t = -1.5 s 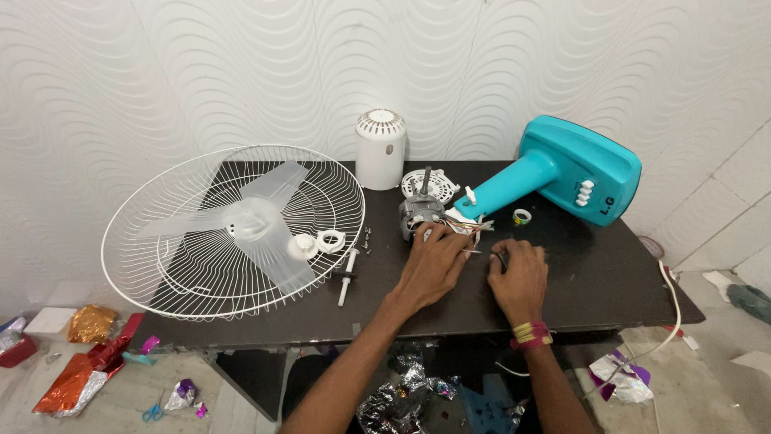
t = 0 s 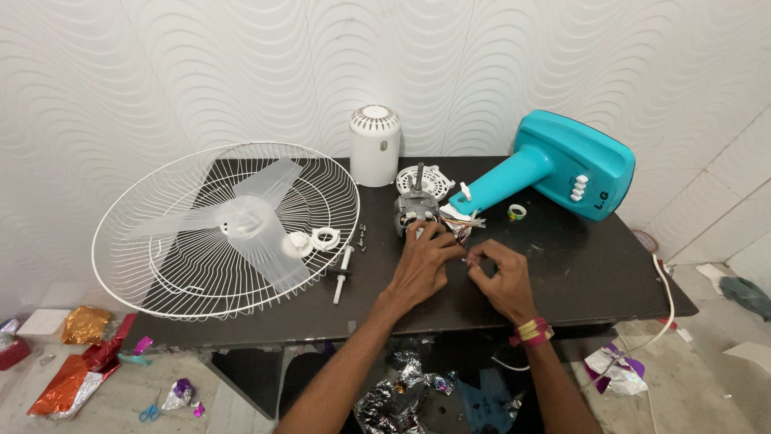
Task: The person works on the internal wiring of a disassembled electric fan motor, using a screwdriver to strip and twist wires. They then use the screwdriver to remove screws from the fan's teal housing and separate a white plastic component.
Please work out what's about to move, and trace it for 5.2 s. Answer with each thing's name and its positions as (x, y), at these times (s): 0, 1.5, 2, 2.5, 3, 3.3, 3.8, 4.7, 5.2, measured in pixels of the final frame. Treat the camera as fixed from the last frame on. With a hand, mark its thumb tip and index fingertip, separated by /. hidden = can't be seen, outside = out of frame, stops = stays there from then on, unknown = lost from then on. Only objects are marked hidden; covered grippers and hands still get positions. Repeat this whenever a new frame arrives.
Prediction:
left hand: (443, 262)/(462, 253) (439, 263)/(469, 262) (442, 266)/(474, 262) (448, 253)/(468, 235) (457, 252)/(455, 247) stops
right hand: (471, 265)/(473, 259) (476, 267)/(483, 268) (485, 267)/(490, 269) (505, 254)/(505, 265) (468, 264)/(478, 257) (470, 254)/(477, 249) (468, 255)/(472, 254) (474, 255)/(477, 253) (468, 257)/(471, 252)

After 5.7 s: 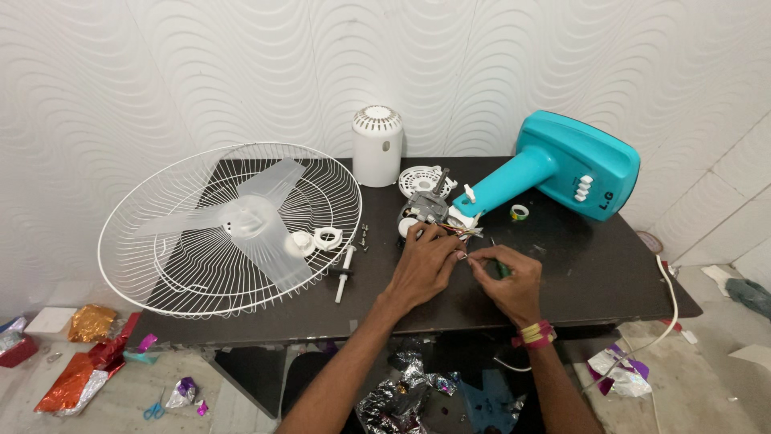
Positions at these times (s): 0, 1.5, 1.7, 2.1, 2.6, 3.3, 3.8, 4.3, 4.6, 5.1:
right hand: (472, 261)/(474, 254) (476, 260)/(479, 252) (474, 259)/(473, 250) (471, 263)/(470, 258) (473, 263)/(475, 255) (469, 261)/(468, 254) (470, 263)/(471, 255) (465, 266)/(465, 253) (464, 269)/(464, 258) (462, 275)/(465, 268)

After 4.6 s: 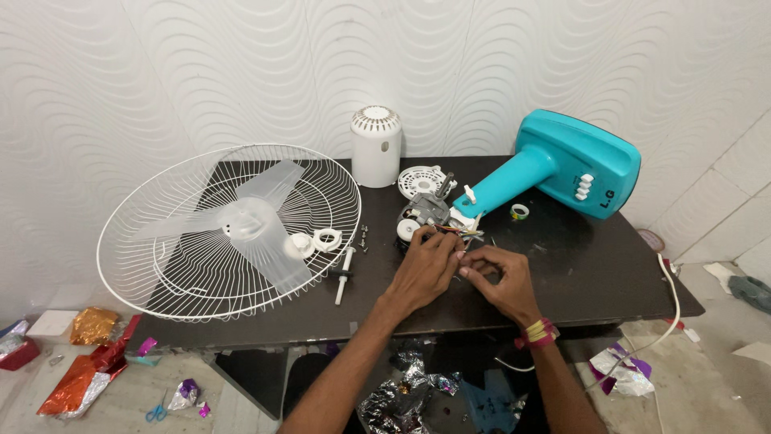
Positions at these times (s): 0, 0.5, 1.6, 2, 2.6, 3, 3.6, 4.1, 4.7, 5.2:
left hand: (459, 255)/(458, 252) (461, 256)/(455, 255) (461, 256)/(461, 233) (458, 250)/(451, 229) (455, 257)/(462, 246) (458, 255)/(458, 246) (466, 262)/(463, 247) (459, 253)/(458, 243) (454, 251)/(455, 243) (460, 260)/(460, 250)
right hand: (463, 270)/(462, 259) (461, 276)/(463, 269) (472, 253)/(478, 241) (479, 252)/(485, 244) (474, 255)/(478, 249) (472, 264)/(474, 252) (481, 262)/(474, 262) (483, 259)/(491, 262) (455, 269)/(463, 252) (469, 259)/(471, 252)

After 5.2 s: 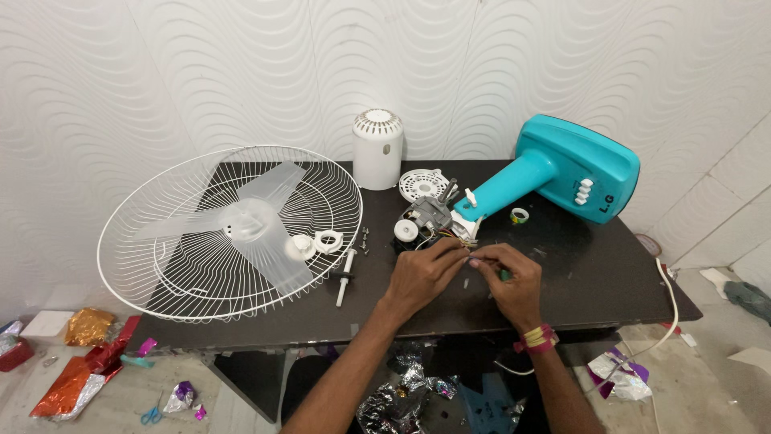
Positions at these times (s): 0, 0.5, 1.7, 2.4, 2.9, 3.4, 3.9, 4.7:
green-handled screwdriver: (502, 271) (504, 273) (501, 263) (506, 278) (493, 254) (490, 254) hidden hidden
left hand: (463, 262)/(464, 252) (464, 263)/(467, 250) (460, 252)/(459, 245) (462, 254)/(463, 245) (459, 252)/(458, 244) (457, 249)/(454, 239) stops
right hand: (473, 261)/(475, 254) (474, 263)/(477, 258) (502, 294)/(477, 275) (490, 275)/(486, 259) (463, 249)/(464, 240) (463, 246)/(463, 238) (476, 255)/(473, 257) (466, 254)/(468, 263)

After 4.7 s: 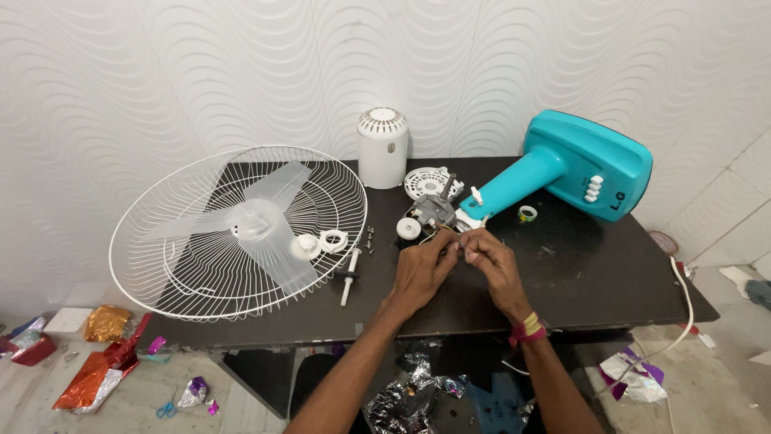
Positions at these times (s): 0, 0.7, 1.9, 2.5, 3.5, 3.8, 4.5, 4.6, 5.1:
left hand: (457, 246)/(455, 239) (456, 244)/(454, 237) (478, 273)/(467, 244) (447, 246)/(448, 223) (449, 248)/(453, 239) (458, 250)/(457, 241) (460, 261)/(460, 249) stops
right hand: (471, 254)/(472, 263) (485, 242)/(475, 245) (504, 247)/(474, 231) (524, 249)/(509, 242) (476, 257)/(471, 247) (470, 258)/(471, 247) (475, 259)/(469, 245) (469, 262)/(469, 246) (489, 254)/(490, 253)

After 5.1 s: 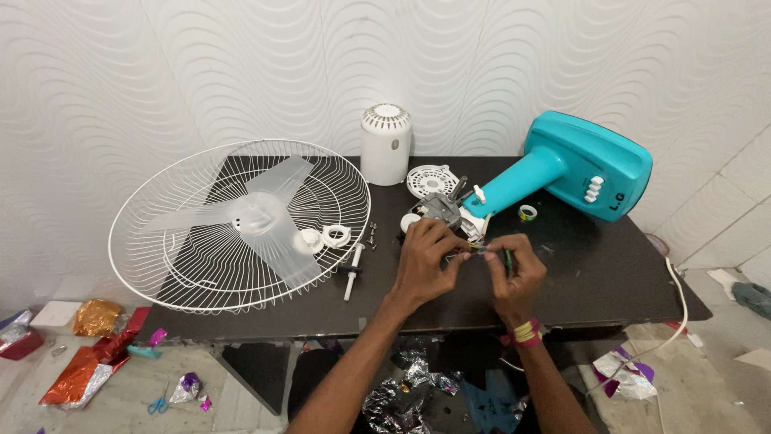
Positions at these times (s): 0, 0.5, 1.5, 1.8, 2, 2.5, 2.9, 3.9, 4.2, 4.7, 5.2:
left hand: (467, 255)/(467, 246) (456, 247)/(462, 233) (461, 249)/(470, 242) (465, 252)/(472, 241) (462, 250)/(470, 244) (443, 231)/(448, 229) (464, 250)/(451, 242) (466, 247)/(468, 235) (464, 252)/(469, 228) (470, 253)/(467, 244) (466, 253)/(465, 248)
right hand: (492, 250)/(493, 249) (471, 253)/(474, 242) (489, 265)/(484, 263) (489, 264)/(491, 267) (494, 263)/(491, 267) (505, 259)/(506, 276) (487, 252)/(490, 270) (482, 247)/(479, 240) (486, 242)/(482, 238) (478, 248)/(477, 243) (476, 252)/(475, 248)

